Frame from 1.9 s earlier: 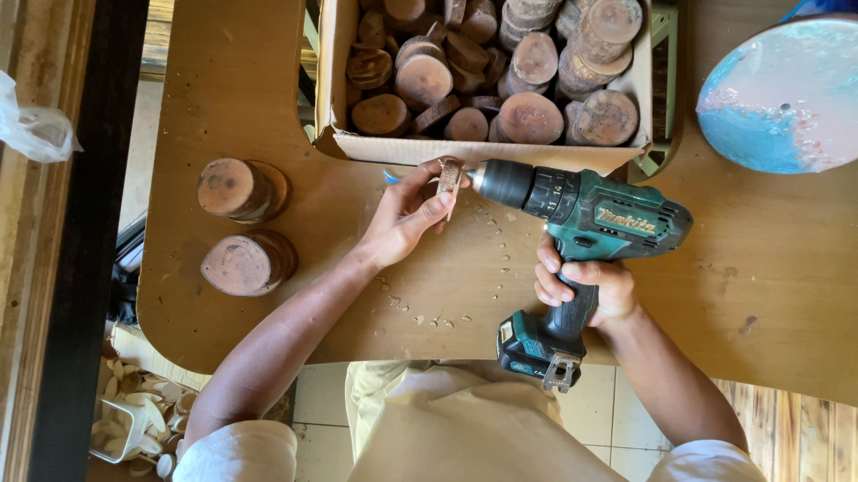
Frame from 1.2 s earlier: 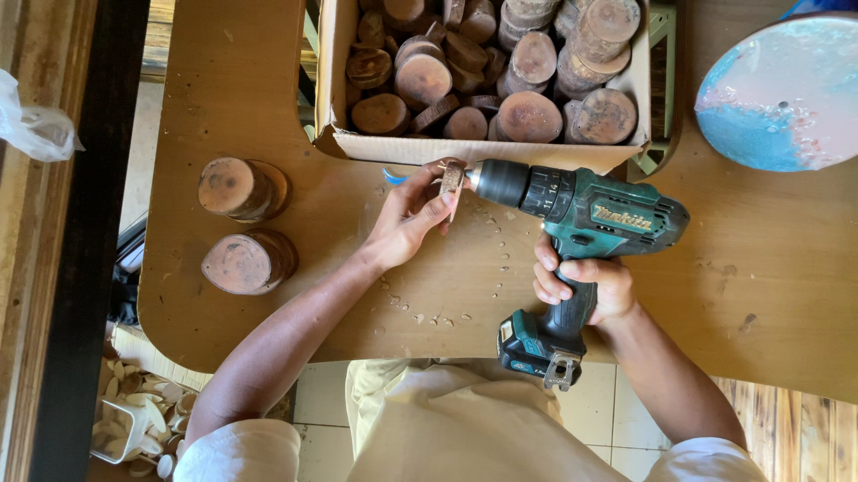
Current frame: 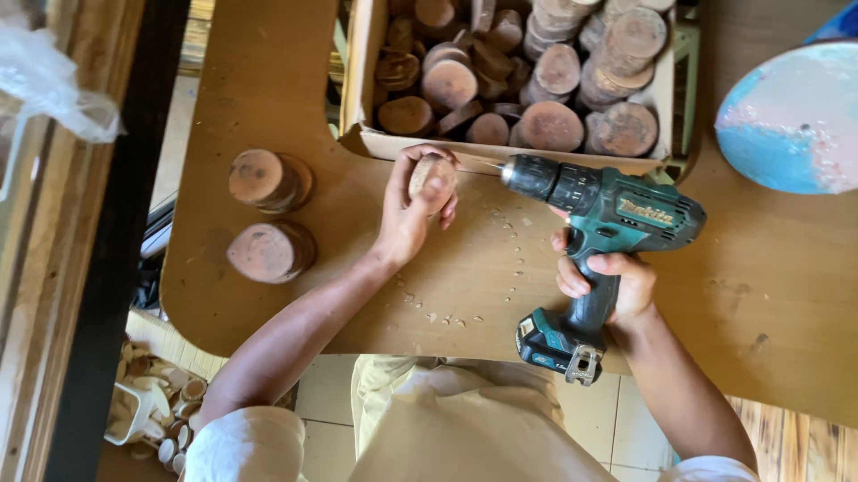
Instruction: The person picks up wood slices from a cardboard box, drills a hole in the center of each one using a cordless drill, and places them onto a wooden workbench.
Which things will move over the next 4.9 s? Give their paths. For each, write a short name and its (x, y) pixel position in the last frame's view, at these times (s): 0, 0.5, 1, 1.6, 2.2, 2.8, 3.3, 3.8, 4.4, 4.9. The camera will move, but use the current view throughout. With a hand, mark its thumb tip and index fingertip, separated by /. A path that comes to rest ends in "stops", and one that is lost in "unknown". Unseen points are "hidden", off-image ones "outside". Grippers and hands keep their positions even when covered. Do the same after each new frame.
teal and black cordless drill: (607, 230) (587, 225) (578, 222) (574, 224) (571, 221) (576, 223) (580, 218) stops
round wood slice with dark spots: (432, 181) (443, 222) (346, 275) (242, 172) (251, 170) stops
left hand: (438, 180)/(441, 155) (448, 218)/(453, 186) (367, 309)/(347, 234) (261, 197)/(221, 135) (269, 188)/(237, 137) (331, 157)/(292, 85) (440, 99)/(430, 43) (445, 93)/(435, 41) (429, 81)/(422, 56) (421, 117)/(416, 85)
right hand: (600, 265)/(557, 231) (583, 258)/(540, 214) (578, 257)/(535, 215) (574, 258)/(532, 218) (572, 252)/(537, 223) (571, 258)/(526, 221) (580, 249)/(537, 230) (580, 245)/(546, 237) stops

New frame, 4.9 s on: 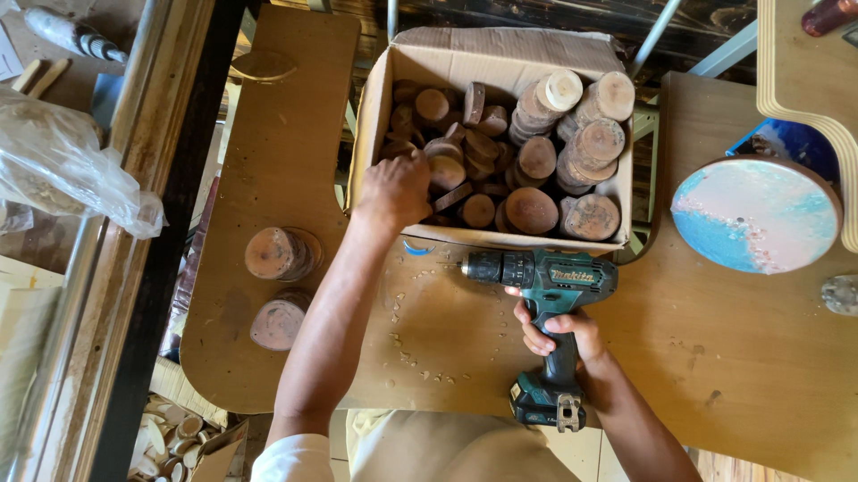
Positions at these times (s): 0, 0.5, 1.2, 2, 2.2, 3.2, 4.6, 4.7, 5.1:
teal and black cordless drill: (554, 297) (553, 296) (554, 298) (556, 299) (560, 302) (566, 342) stops
round wood slice with dark bark: hidden hidden (462, 191) (469, 257) (460, 266) (439, 298) (440, 280) stops
left hand: (418, 200)/(414, 170) (432, 201)/(421, 171) (438, 164)/(482, 152) (461, 292)/(474, 218) (452, 298)/(465, 235) (420, 301)/(466, 279) (426, 261)/(469, 253) stops
right hand: (553, 326)/(527, 315) (551, 326)/(527, 314) (553, 328)/(519, 307) (551, 332)/(515, 299) (552, 333)/(521, 313) (577, 368)/(520, 334) (551, 378)/(527, 344) stops

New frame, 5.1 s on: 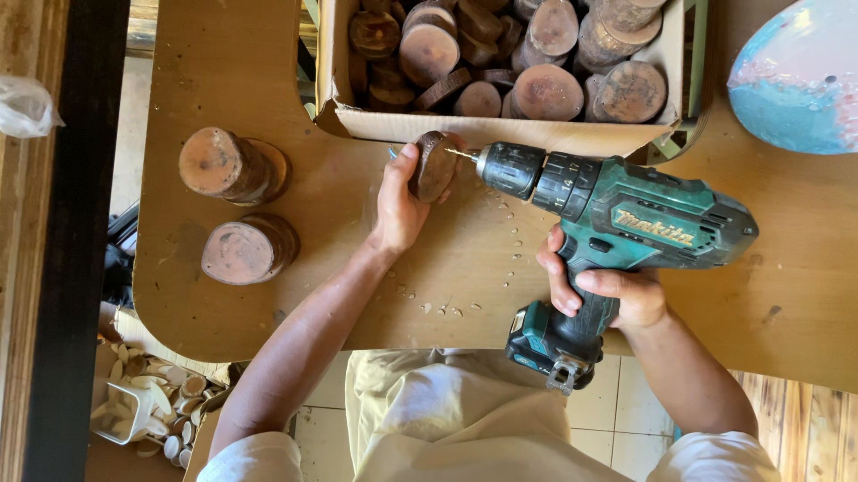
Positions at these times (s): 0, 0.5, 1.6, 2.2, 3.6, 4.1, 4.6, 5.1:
round wood slice with dark bark: (433, 166) (438, 168) (442, 164) (445, 162) stops
left hand: (410, 149)/(463, 142) (416, 152)/(470, 143) (421, 149)/(469, 135) (420, 148)/(469, 134) (424, 146)/(463, 166) (427, 146)/(458, 174) (428, 147)/(454, 181) (430, 147)/(449, 187)
right hand: (581, 286)/(552, 247) (587, 284)/(564, 254) (589, 287)/(562, 252) (590, 287)/(563, 252) (588, 287)/(570, 266) stops

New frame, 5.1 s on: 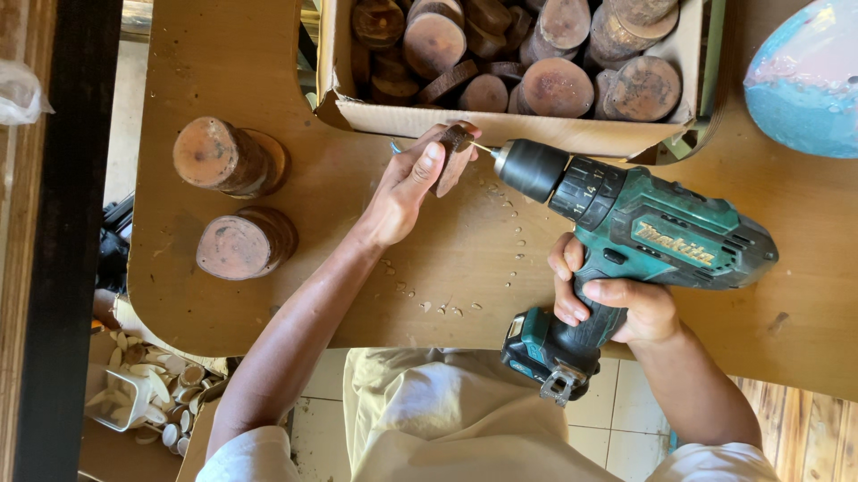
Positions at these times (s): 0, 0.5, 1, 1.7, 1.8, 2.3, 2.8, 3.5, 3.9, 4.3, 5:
teal and black cordless drill: (622, 250) (622, 251) (621, 251) (620, 250) (620, 250) (619, 251) (618, 252) (614, 243) (612, 231) (611, 226) (607, 222)
left hand: (432, 143)/(451, 184) (436, 142)/(446, 190) (438, 144)/(444, 193) (441, 144)/(448, 192) (442, 145)/(449, 193) (444, 146)/(450, 193) (442, 149)/(449, 196) (441, 147)/(452, 191) (446, 151)/(475, 136) (444, 153)/(468, 121) (444, 155)/(464, 117)
right hand: (592, 293)/(574, 268) (590, 294)/(574, 270) (590, 294)/(573, 269) (587, 294)/(572, 269) (587, 295)/(571, 270) (588, 294)/(571, 269) (587, 296)/(570, 269) (584, 289)/(568, 264) (593, 278)/(570, 254) (594, 273)/(571, 250) (595, 267)/(570, 245)

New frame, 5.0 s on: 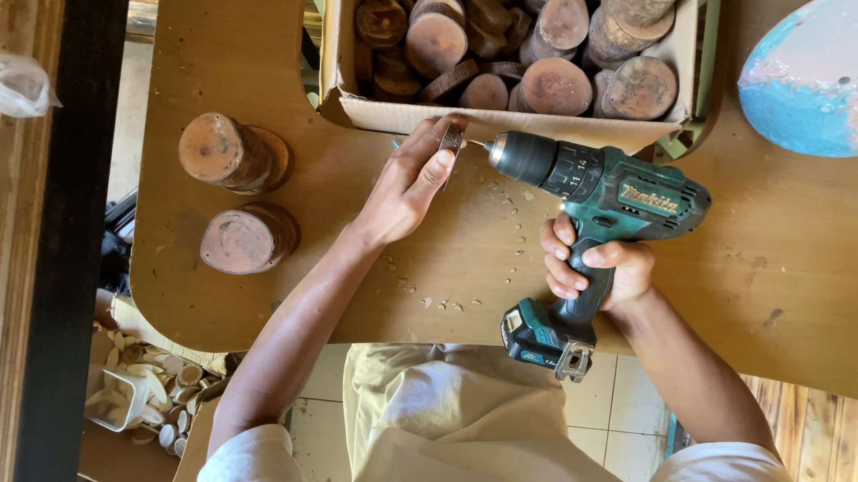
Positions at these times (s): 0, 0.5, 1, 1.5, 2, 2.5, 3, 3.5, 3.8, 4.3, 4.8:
left hand: (446, 153)/(466, 116) (447, 151)/(469, 117) (448, 152)/(472, 120) (447, 151)/(473, 126) (449, 151)/(474, 132) (449, 153)/(475, 141) (451, 152)/(477, 142) (452, 153)/(475, 147) (451, 154)/(476, 135) stops

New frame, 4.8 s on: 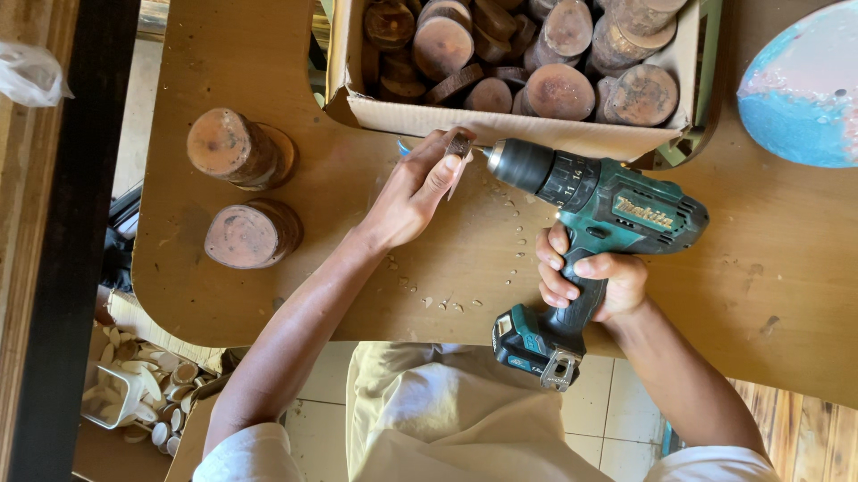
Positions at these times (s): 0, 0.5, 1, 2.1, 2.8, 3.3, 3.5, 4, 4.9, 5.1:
left hand: (453, 155)/(477, 142) (449, 157)/(475, 153) (449, 155)/(472, 152) (447, 151)/(477, 136) (469, 173)/(474, 126) (464, 189)/(472, 126) (465, 186)/(471, 125) (452, 179)/(456, 124) (463, 177)/(464, 125) (460, 176)/(460, 125)

